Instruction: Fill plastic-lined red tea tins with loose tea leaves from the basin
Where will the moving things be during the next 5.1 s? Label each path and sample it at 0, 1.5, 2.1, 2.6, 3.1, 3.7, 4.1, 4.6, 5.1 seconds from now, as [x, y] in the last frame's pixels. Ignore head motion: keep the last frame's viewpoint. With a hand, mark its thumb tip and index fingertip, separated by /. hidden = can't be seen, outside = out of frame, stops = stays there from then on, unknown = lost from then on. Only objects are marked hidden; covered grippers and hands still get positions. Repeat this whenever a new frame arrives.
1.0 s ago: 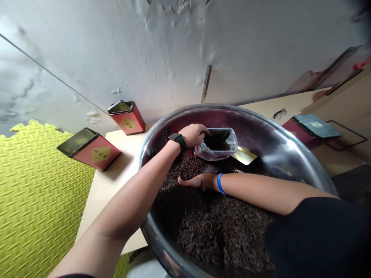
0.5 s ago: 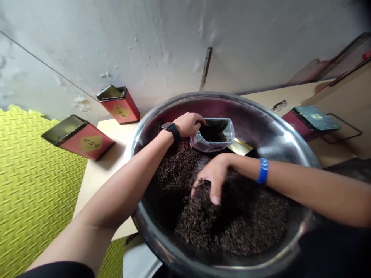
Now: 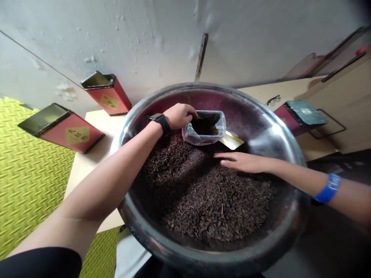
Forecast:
left hand: [190, 117]/[198, 118] [190, 115]/[197, 114] [191, 115]/[198, 115] [189, 116]/[197, 114] [189, 115]/[197, 114] [192, 114]/[194, 108] [192, 115]/[194, 110] [194, 117]/[197, 111] [244, 233]/[244, 196]
right hand: [222, 164]/[213, 156] [194, 123]/[193, 122] [206, 114]/[203, 104] [209, 113]/[202, 109] [208, 113]/[202, 109] [209, 113]/[202, 109] [209, 113]/[202, 110] [212, 115]/[202, 112] [215, 121]/[204, 113]

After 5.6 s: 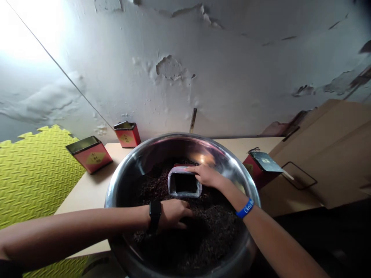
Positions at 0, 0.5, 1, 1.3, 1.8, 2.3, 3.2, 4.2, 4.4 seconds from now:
red rectangular tea tin: [185, 181] [190, 182] [188, 178] [188, 176] [190, 172] [189, 169] [185, 170] [183, 175] [188, 179]
clear plastic liner bag: [185, 183] [191, 184] [189, 178] [189, 176] [191, 172] [189, 169] [185, 169] [184, 175] [189, 178]
left hand: [188, 229]/[195, 219] [194, 179]/[199, 180] [194, 245]/[200, 235] [198, 203]/[201, 204] [195, 187]/[194, 182] [190, 182]/[194, 179] [181, 177]/[181, 179] [187, 206]/[194, 202] [187, 178]/[193, 175]
right hand: [196, 175]/[183, 170] [198, 163]/[191, 161] [197, 162]/[190, 160] [197, 162]/[189, 160] [196, 160]/[189, 157] [196, 161]/[190, 152] [195, 162]/[193, 159] [194, 168]/[186, 165] [194, 165]/[189, 162]

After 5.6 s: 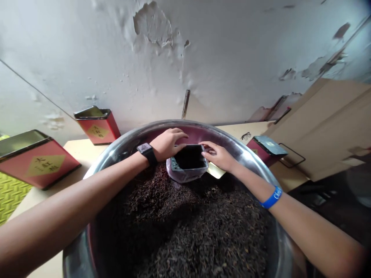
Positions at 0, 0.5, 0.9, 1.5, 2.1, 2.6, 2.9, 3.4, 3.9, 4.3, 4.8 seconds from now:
left hand: [187, 146]/[190, 140] [183, 150]/[186, 149] [186, 150]/[187, 151] stops
right hand: [204, 154]/[198, 146] [185, 245]/[170, 219] [187, 246]/[173, 239] [186, 163]/[179, 157] [200, 259]/[181, 236] [186, 165]/[178, 160] [198, 162]/[185, 166] [193, 166]/[180, 168] [201, 262]/[181, 240] [189, 198]/[176, 202] [199, 161]/[186, 165]

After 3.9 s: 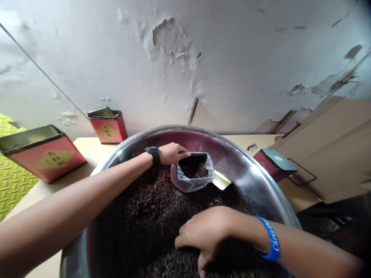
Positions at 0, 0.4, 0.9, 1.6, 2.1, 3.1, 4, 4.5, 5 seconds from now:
right hand: outside/[180, 253] [192, 207]/[178, 209] [204, 169]/[190, 172] [178, 231]/[164, 224] [189, 266]/[178, 252] [201, 170]/[185, 168] [184, 239]/[166, 242] [201, 170]/[187, 170] [194, 177]/[181, 177]

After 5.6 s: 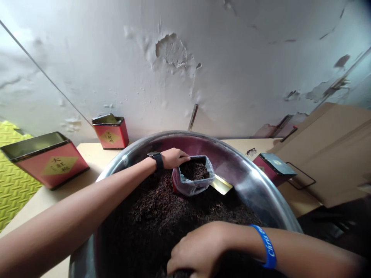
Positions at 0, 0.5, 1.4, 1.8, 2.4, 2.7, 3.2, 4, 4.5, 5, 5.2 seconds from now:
left hand: [191, 159]/[192, 161] [188, 159]/[189, 162] [182, 160]/[189, 160] [183, 159]/[187, 163] [184, 155]/[186, 161] [185, 157]/[185, 162] [184, 150]/[182, 166] [186, 151]/[182, 166] [185, 151]/[181, 166] [184, 148]/[180, 166] [184, 148]/[180, 167]
right hand: outside/[172, 277] [192, 172]/[185, 165] [189, 253]/[171, 230] outside/[188, 267] [195, 164]/[184, 161] [207, 168]/[191, 166] unknown

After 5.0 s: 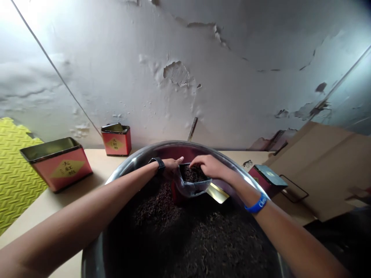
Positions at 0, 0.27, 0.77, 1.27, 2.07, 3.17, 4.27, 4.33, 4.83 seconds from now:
clear plastic liner bag: [193, 179] [195, 178] [196, 172] [197, 165] [196, 168] [194, 169] [195, 170] [195, 170] [191, 172]
left hand: [185, 157]/[181, 175] [185, 157]/[181, 175] [187, 160]/[184, 157] [184, 151]/[184, 151] [200, 167]/[200, 167] [194, 164]/[197, 162] [198, 171]/[195, 169] [198, 171]/[195, 169] [192, 164]/[192, 164]
right hand: [201, 166]/[190, 168] [205, 159]/[201, 163] [205, 164]/[209, 169] [212, 156]/[212, 153] [204, 164]/[200, 156] [195, 162]/[195, 165] [200, 166]/[198, 164] [204, 164]/[201, 163] [213, 201]/[215, 194]

